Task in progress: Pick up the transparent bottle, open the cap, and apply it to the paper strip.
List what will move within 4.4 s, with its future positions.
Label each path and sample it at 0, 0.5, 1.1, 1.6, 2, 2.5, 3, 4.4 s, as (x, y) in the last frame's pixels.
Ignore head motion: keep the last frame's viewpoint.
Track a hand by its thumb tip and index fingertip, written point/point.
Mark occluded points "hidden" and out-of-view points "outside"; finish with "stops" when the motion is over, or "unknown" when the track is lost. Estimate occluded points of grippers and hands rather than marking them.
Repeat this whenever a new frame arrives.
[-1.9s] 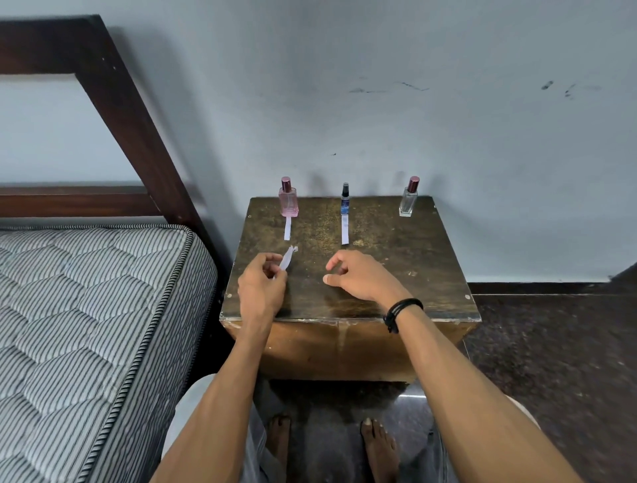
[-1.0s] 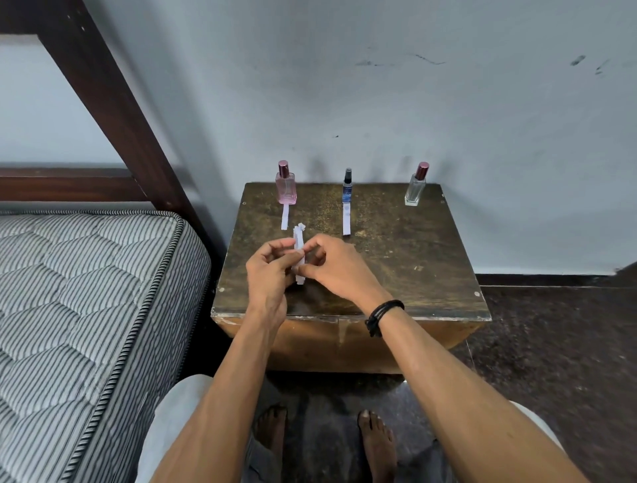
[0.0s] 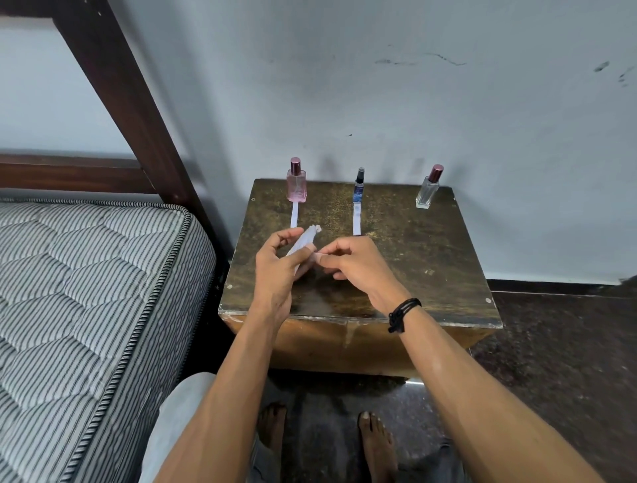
stack of white paper strips: (302, 245) (300, 246) (304, 248) (304, 246) (306, 245) (314, 250) (312, 254) (282, 273)
single white paper strip: hidden (326, 250) (305, 251) (313, 258) (332, 244) (336, 248) (342, 245) (378, 236)
left hand: (313, 250)/(304, 234) (311, 252)/(305, 234) (307, 251)/(312, 229) (304, 254)/(313, 226) (307, 249)/(308, 231) (314, 244)/(317, 228) (313, 248)/(318, 254) (280, 252)/(271, 243)
right hand: (316, 255)/(316, 256) (316, 255)/(328, 261) (320, 255)/(325, 251) (298, 295)/(300, 248) (332, 242)/(324, 233) (329, 249)/(325, 245) (345, 241)/(342, 245) (381, 234)/(376, 234)

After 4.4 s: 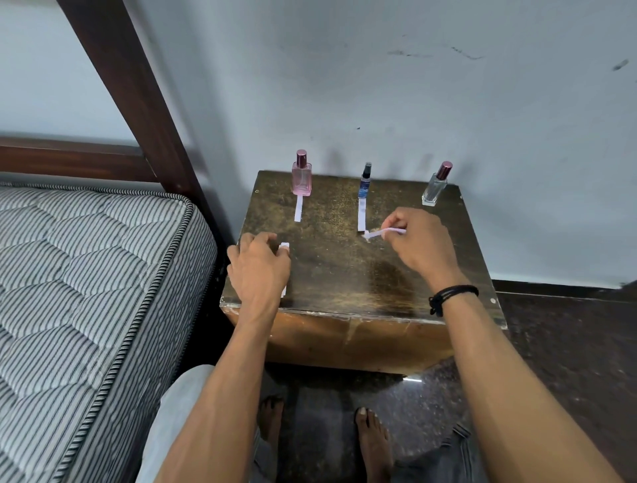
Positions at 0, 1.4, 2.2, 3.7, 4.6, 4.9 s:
single white paper strip: (384, 232) (376, 266) (373, 260) (413, 263) hidden hidden
clear glass perfume bottle: (434, 191) (434, 191) (434, 191) (451, 215) (421, 259) (413, 272)
metallic pink bottle cap: (445, 170) (445, 170) (445, 170) (475, 185) (407, 229) (392, 250)
left hand: (283, 245)/(274, 237) (305, 240)/(306, 238) (394, 298)/(391, 277) (416, 290)/(422, 277) (392, 234)/(391, 215) (393, 245)/(394, 234)
right hand: (387, 230)/(382, 230) (369, 261)/(364, 242) (391, 249)/(383, 246) (454, 199)/(456, 194) (406, 252)/(398, 240) (395, 269)/(388, 258)

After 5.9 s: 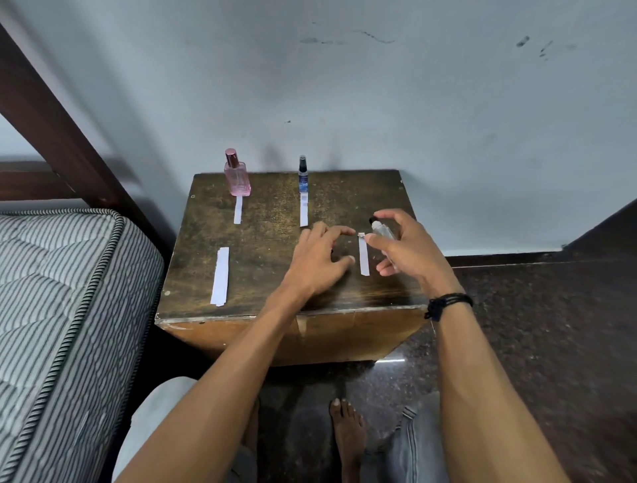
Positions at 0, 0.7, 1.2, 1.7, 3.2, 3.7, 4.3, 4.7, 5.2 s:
single white paper strip: (363, 255) (355, 249) (342, 248) (341, 252) stops
clear glass perfume bottle: (385, 237) (380, 249) (367, 244) (357, 250) (351, 249) (351, 247) (355, 243) (356, 251) (356, 254)
left hand: (352, 255)/(353, 230) (356, 256)/(350, 227) (348, 256)/(341, 225) stops
right hand: (366, 233)/(374, 213) (367, 257)/(365, 222) (360, 249)/(351, 220) (350, 257)/(341, 235) (340, 251)/(340, 232) (341, 252)/(339, 232) (343, 250)/(338, 230) (344, 262)/(337, 241) (340, 264)/(335, 245)

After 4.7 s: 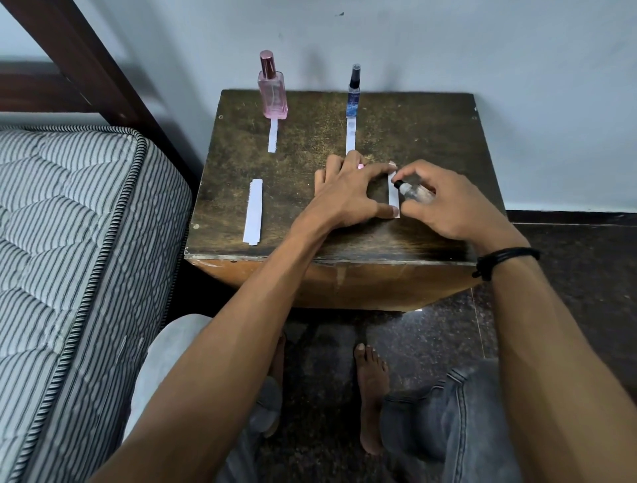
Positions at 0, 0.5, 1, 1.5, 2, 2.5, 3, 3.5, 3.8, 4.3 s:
clear glass perfume bottle: (417, 193) (415, 196) (434, 174) (439, 177) (437, 175) (435, 177) (424, 182) (422, 184) (423, 182) (428, 172)
metallic pink bottle cap: (360, 165) (361, 165) (359, 165) (344, 147) (348, 141) (360, 140) (372, 148) (385, 157) (391, 159) (400, 144)
left hand: (401, 207)/(395, 162) (400, 206)/(395, 161) (402, 208)/(396, 161) (350, 140)/(374, 129) (368, 153)/(360, 135) (375, 143)/(373, 135) (380, 155)/(376, 139) (393, 169)/(389, 156) (401, 173)/(391, 154) (407, 164)/(398, 140)
right hand: (398, 205)/(392, 180) (393, 208)/(389, 185) (417, 177)/(413, 150) (430, 157)/(433, 147) (433, 154)/(419, 148) (429, 150)/(416, 142) (407, 165)/(407, 154) (400, 179)/(403, 161) (402, 179)/(405, 158) (411, 163)/(414, 143)

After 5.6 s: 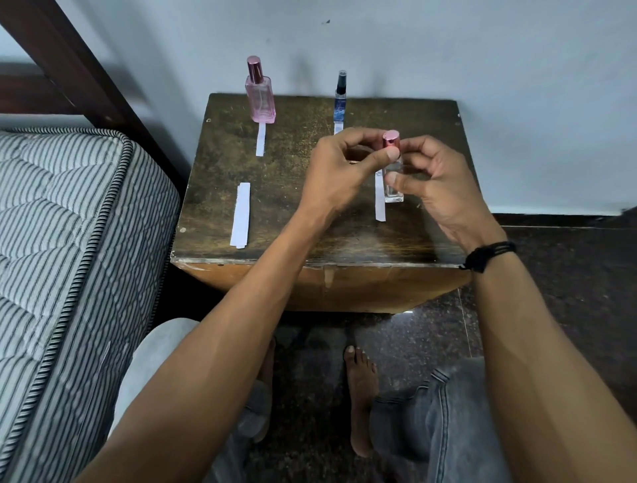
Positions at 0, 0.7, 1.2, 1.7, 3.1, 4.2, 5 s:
single white paper strip: (379, 195) (379, 195) (382, 195) (381, 192) (416, 157) (424, 147) (425, 151)
clear glass perfume bottle: (393, 180) (398, 178) (418, 168) (422, 168) (452, 156) (460, 143) (428, 115)
metallic pink bottle cap: (391, 141) (399, 140) (428, 135) (433, 133) (468, 125) (481, 114) (439, 85)
left hand: (391, 153)/(385, 138) (387, 149)/(381, 135) (381, 191)/(387, 171) (380, 167)/(391, 169) (417, 141)/(419, 136) (412, 122)/(415, 123) (411, 125)/(417, 114)
right hand: (384, 179)/(391, 150) (389, 178)/(407, 121) (411, 169)/(423, 140) (413, 166)/(426, 138) (446, 152)/(462, 128) (457, 139)/(475, 115) (427, 121)/(431, 94)

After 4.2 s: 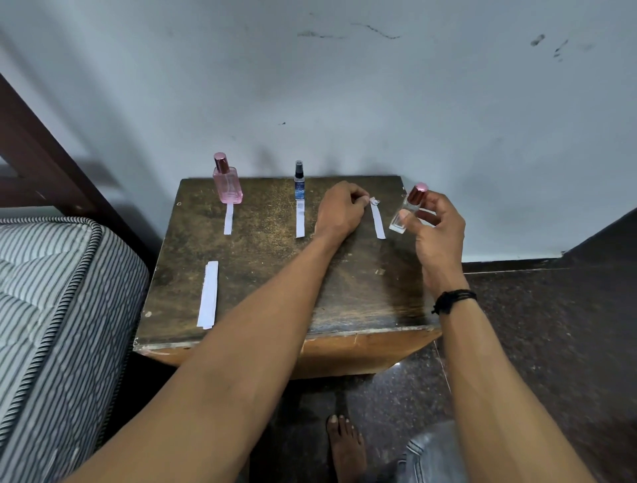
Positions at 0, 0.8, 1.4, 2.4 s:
clear glass perfume bottle: (404, 217) (377, 192) stops
metallic pink bottle cap: (417, 194) (382, 169) stops
right hand: (402, 214)/(412, 195) (377, 197)/(377, 176) (377, 203)/(379, 179) (375, 204)/(381, 178)

